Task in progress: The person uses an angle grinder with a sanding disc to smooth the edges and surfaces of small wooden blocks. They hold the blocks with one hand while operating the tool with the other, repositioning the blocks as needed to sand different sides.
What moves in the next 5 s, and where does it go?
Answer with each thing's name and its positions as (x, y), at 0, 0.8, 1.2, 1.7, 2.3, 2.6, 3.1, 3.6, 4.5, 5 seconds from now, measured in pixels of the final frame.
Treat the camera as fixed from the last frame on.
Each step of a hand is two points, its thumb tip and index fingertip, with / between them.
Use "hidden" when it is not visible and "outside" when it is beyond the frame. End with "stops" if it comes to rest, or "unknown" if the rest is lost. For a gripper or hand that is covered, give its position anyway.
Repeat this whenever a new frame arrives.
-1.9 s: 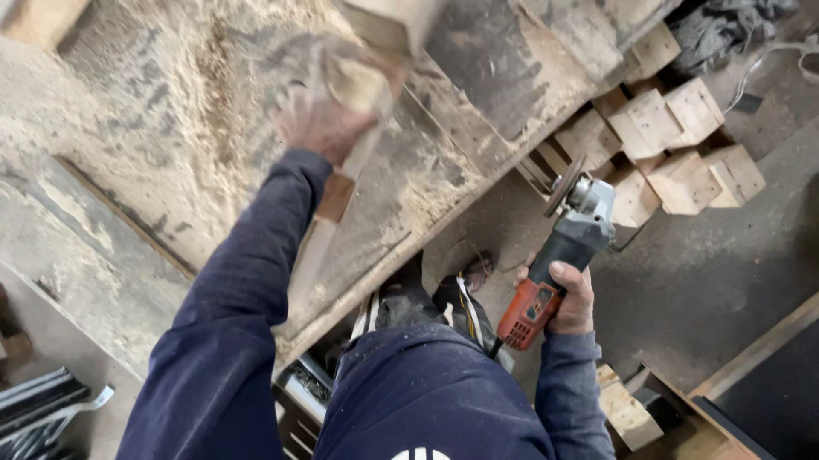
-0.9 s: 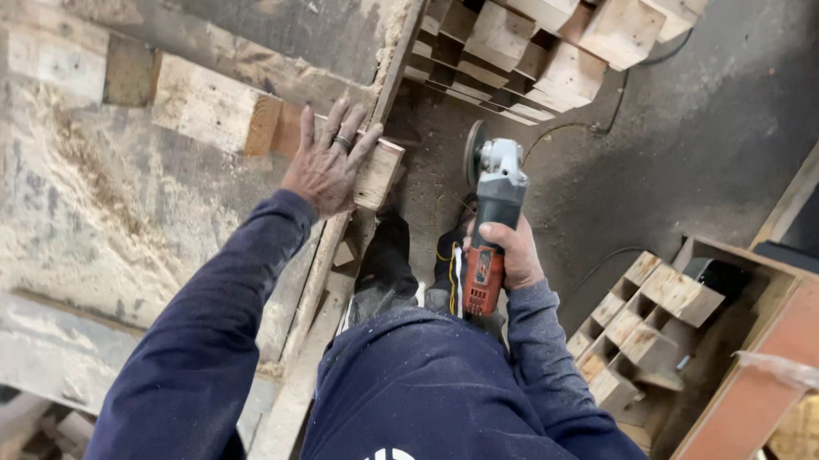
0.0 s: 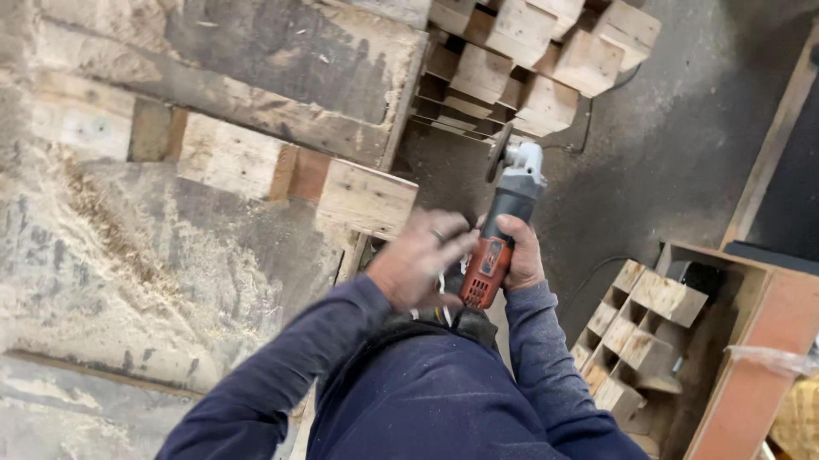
orange and grey angle grinder: (507, 220) (477, 217) (482, 230) (533, 271) (532, 263) (571, 263) (617, 266) (605, 241) (577, 230) (521, 234)
wooden slat with three pale blocks: (234, 158) (234, 158) (218, 169) (228, 187) (308, 245) (421, 213) (530, 98) (523, 51) (544, 126) (544, 126)
left hand: (451, 303)/(467, 234) (438, 313)/(441, 280) (262, 217)/(246, 152) (214, 222)/(228, 143) (314, 288)/(281, 207) (416, 250)/(394, 182) (484, 146)/(513, 87) (463, 94)/(488, 58) (493, 238)/(482, 211) (521, 300)/(502, 240)
right hand: (505, 220)/(487, 220) (478, 215)/(470, 209) (481, 230)/(467, 233) (532, 271)/(515, 270) (532, 260)/(515, 259) (572, 259)/(552, 256) (620, 269)/(599, 260) (604, 235)/(585, 233) (576, 237)/(557, 232) (518, 244)/(513, 225)

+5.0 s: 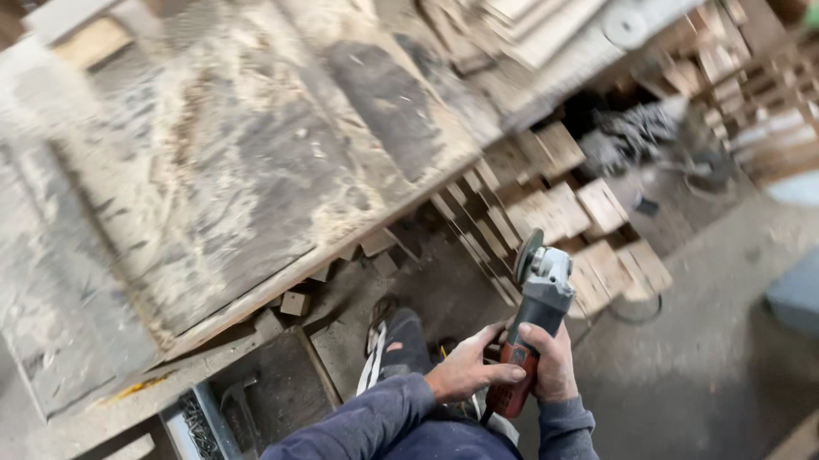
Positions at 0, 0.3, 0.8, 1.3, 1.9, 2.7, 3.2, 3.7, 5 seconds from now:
orange and grey angle grinder: (534, 322) (475, 298) (418, 255) (408, 221) (396, 206) (440, 268) (452, 274) (456, 277) (471, 269)
dusty wooden slat with three blocks, grey middle block: (147, 15) (147, 15) (147, 15) outside outside (251, 237) (258, 268) (286, 280) (309, 334)
left hand: (517, 376)/(511, 325) (466, 344)/(465, 302) (333, 242)/(326, 218) outside outside (304, 287)/(303, 242) (325, 280)/(281, 231) (352, 266)/(310, 233) (353, 324)/(305, 287)
right hand: (530, 327)/(527, 314) (468, 304)/(470, 288) (404, 268)/(416, 258) (387, 238)/(406, 227) (378, 216)/(396, 218) (427, 288)/(436, 265) (446, 293)/(449, 273) (451, 290)/(448, 267) (448, 283)/(452, 288)

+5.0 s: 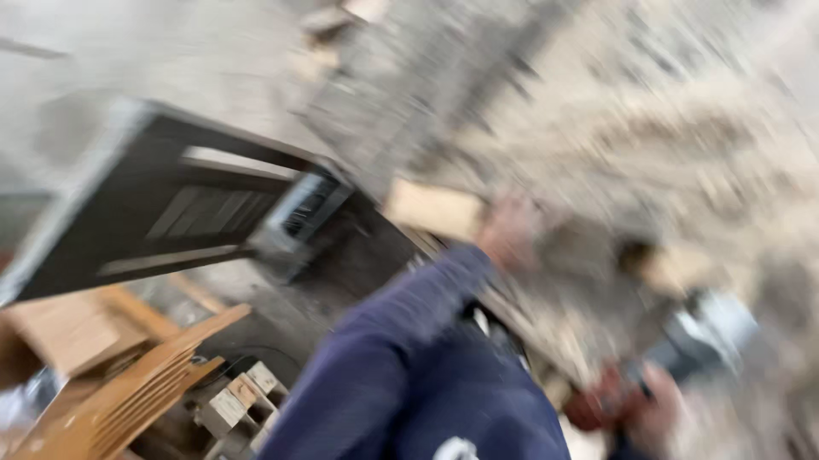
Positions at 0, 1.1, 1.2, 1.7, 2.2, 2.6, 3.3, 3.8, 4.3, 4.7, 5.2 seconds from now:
orange and grey angle grinder: (665, 362) outside outside outside (617, 332) (542, 281) (526, 253) (530, 229) (493, 242) (427, 234) (463, 242)
dusty wooden slat with three blocks, grey middle block: (569, 243) (555, 189) (555, 188) (580, 213) stops
left hand: (544, 250)/(577, 188) (680, 238)/(752, 185) (685, 240)/(757, 189) (695, 303)/(737, 263) (650, 366)/(644, 342) (567, 320)/(565, 296) (492, 364)/(488, 275) (486, 327)/(487, 259) (467, 276)/(475, 245) (437, 222)/(449, 224) (474, 231)/(486, 234)
right hand: (636, 339)/(615, 333) outside outside outside/(736, 437) (595, 363)/(622, 321) (512, 352)/(543, 314) (495, 303)/(502, 277) (497, 265)/(512, 254) (459, 302)/(487, 272) (416, 298)/(446, 255) (450, 307)/(485, 266)

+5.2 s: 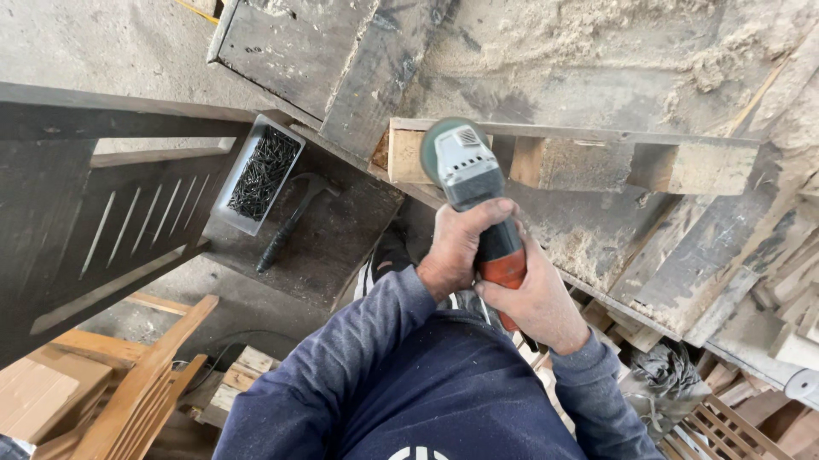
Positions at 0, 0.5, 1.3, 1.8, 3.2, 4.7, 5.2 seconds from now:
orange and grey angle grinder: (484, 215) (491, 213) (546, 222) (496, 208) (439, 221) (463, 210) (460, 206)
left hand: (502, 204)/(507, 203) (512, 207)/(513, 204) (569, 210)/(566, 211) (514, 199)/(516, 197) (452, 207)/(461, 207) (484, 204)/(484, 203) (475, 192)/(476, 188)
right hand: (482, 286)/(504, 235) (480, 287)/(498, 248) (529, 286)/(549, 256) (491, 282)/(506, 241) (450, 295)/(465, 235) (469, 290)/(481, 247) (462, 280)/(478, 242)

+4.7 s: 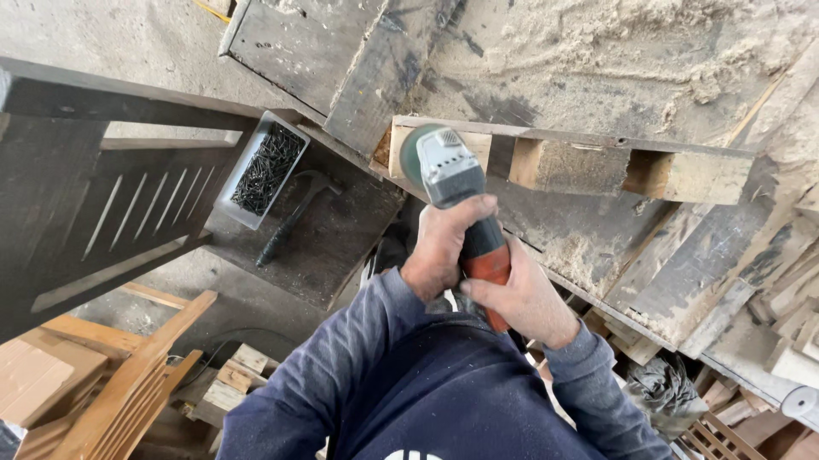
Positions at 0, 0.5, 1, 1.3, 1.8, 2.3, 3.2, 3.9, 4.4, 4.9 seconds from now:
orange and grey angle grinder: (466, 215) (463, 211) (473, 212) (519, 219) (582, 231) (633, 247) (511, 252) (496, 243) (505, 246) (475, 261)
left hand: (486, 209)/(486, 209) (477, 197)/(479, 194) (487, 197)/(491, 198) (540, 208)/(542, 210) (607, 221)/(602, 225) (661, 241)/(650, 243) (535, 247)/(529, 242) (519, 236)/(515, 233) (528, 237)/(525, 233) (497, 252)/(497, 247)
right hand: (469, 293)/(482, 252) (462, 283)/(479, 247) (472, 282)/(488, 241) (513, 288)/(530, 256) (566, 295)/(586, 268) (611, 305)/(628, 281) (507, 325)/(521, 286) (487, 312)/(505, 277) (493, 315)/(511, 287) (472, 331)/(491, 289)

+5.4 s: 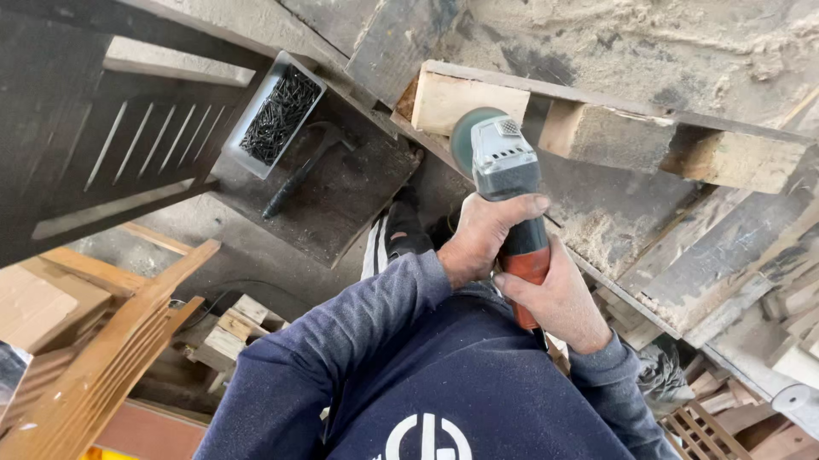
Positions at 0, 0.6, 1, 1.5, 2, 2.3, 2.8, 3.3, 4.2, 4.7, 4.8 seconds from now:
orange and grey angle grinder: (514, 211) (468, 216) (489, 221) (528, 227) (458, 203) (506, 220) (517, 215) (499, 199) (598, 202) (663, 216) (668, 224)
left hand: (539, 201)/(536, 197) (489, 207)/(491, 206) (509, 216)/(509, 211) (553, 225)/(547, 215) (476, 195)/(485, 196) (532, 214)/(534, 213) (545, 207)/(539, 201) (526, 191)/(526, 189) (627, 195)/(618, 195) (697, 219)/(681, 218) (706, 225)/(689, 224)
right hand: (500, 278)/(522, 240) (466, 287)/(488, 242) (485, 290)/(508, 243) (512, 297)/(536, 254) (462, 280)/(482, 238) (500, 289)/(524, 253) (503, 284)/(528, 240) (485, 273)/(514, 235) (576, 271)/(601, 245) (638, 286)/(657, 262) (642, 289)/(660, 270)

